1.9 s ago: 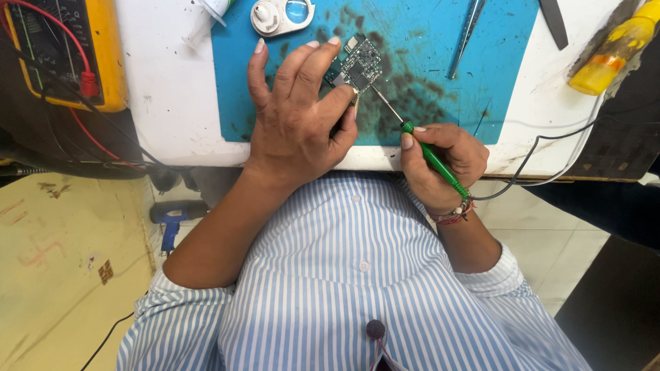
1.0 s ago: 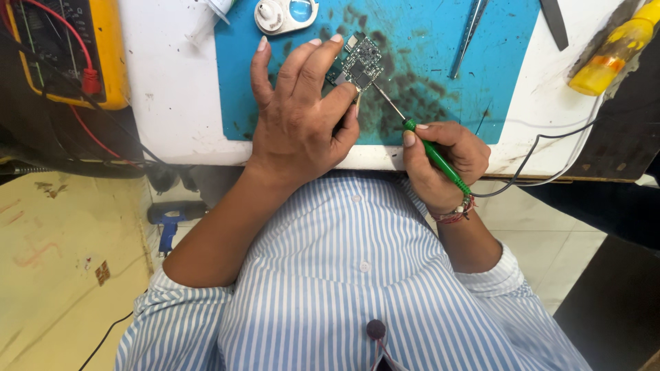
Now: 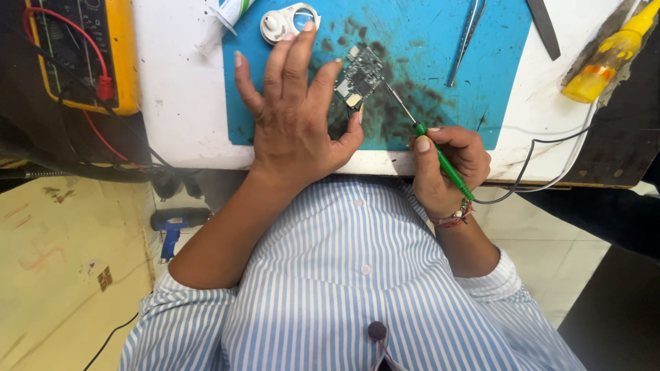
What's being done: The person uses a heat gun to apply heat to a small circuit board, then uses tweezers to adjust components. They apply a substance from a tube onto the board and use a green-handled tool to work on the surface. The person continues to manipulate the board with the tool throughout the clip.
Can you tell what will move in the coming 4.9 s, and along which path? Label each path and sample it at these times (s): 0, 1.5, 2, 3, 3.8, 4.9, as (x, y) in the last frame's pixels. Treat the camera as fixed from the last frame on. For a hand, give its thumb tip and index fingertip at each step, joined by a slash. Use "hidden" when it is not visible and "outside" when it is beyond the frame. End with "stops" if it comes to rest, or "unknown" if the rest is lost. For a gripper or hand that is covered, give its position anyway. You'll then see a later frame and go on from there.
green-handled soldering iron: (433, 146) (425, 155) (424, 155) (420, 155) stops
left hand: (353, 115)/(334, 65) (348, 114)/(347, 108) stops
right hand: (425, 138)/(435, 134) (410, 141)/(421, 141) (412, 141)/(420, 140) (407, 142)/(418, 142) stops

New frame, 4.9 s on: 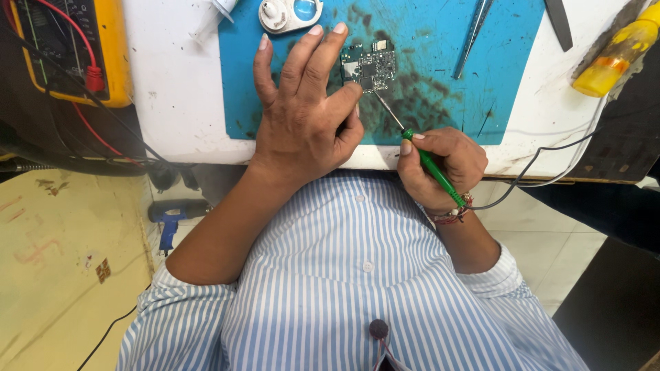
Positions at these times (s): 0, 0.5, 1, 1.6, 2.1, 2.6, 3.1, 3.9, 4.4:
green-handled soldering iron: (422, 154) (420, 154) (419, 153) (420, 154) (433, 149) (437, 148) (439, 148) (422, 151) (420, 150)
right hand: (408, 139)/(420, 140) (406, 141)/(419, 141) (406, 142)/(419, 142) (406, 141)/(419, 141) (423, 137)/(436, 135) (427, 137)/(437, 132) (429, 137)/(439, 132) (409, 137)/(420, 138) (408, 138)/(419, 138)

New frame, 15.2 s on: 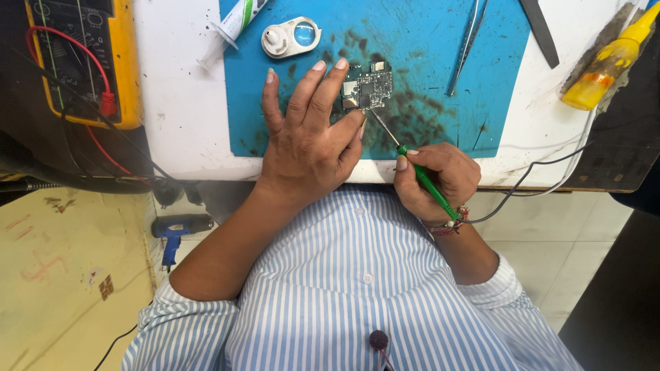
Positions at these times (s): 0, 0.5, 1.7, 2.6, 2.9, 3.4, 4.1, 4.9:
small green circuit board: (367, 86) (367, 86) (352, 90) stops
left hand: (358, 130)/(354, 123) (358, 130)/(355, 122) (345, 130)/(337, 91) (346, 135)/(349, 117) stops

